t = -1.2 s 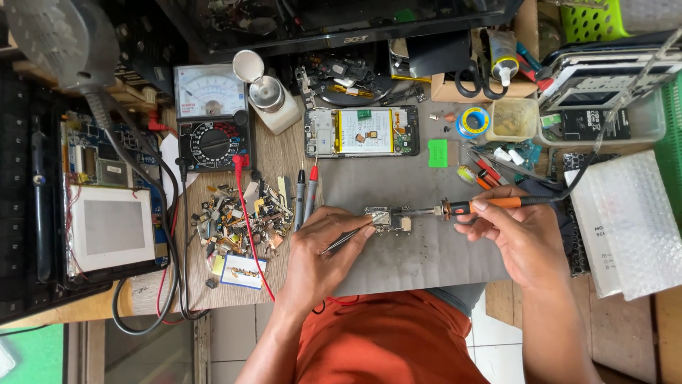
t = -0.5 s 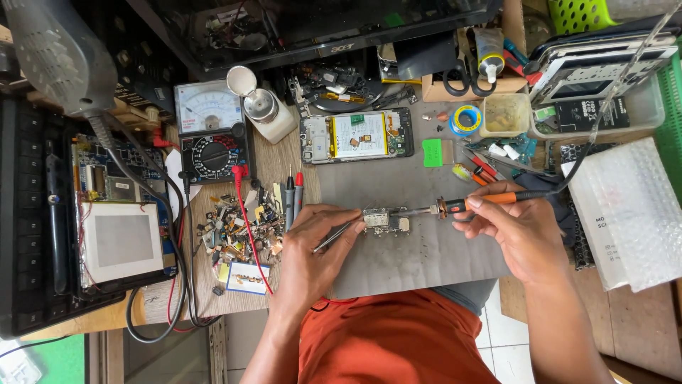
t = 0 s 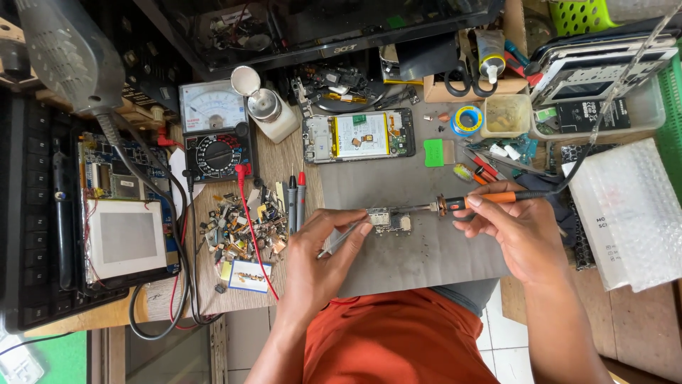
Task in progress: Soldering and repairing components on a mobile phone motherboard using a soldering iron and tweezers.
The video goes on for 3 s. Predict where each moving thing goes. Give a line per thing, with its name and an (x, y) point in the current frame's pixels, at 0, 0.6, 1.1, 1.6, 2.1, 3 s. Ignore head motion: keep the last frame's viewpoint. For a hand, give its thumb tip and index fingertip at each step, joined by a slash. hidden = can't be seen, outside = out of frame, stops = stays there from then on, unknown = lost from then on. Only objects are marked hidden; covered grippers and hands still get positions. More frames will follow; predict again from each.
left hand: (367, 230)/(366, 215) (370, 234)/(371, 225) (367, 235)/(368, 228) (365, 236)/(368, 232) (365, 235)/(367, 230) (371, 234)/(371, 227)

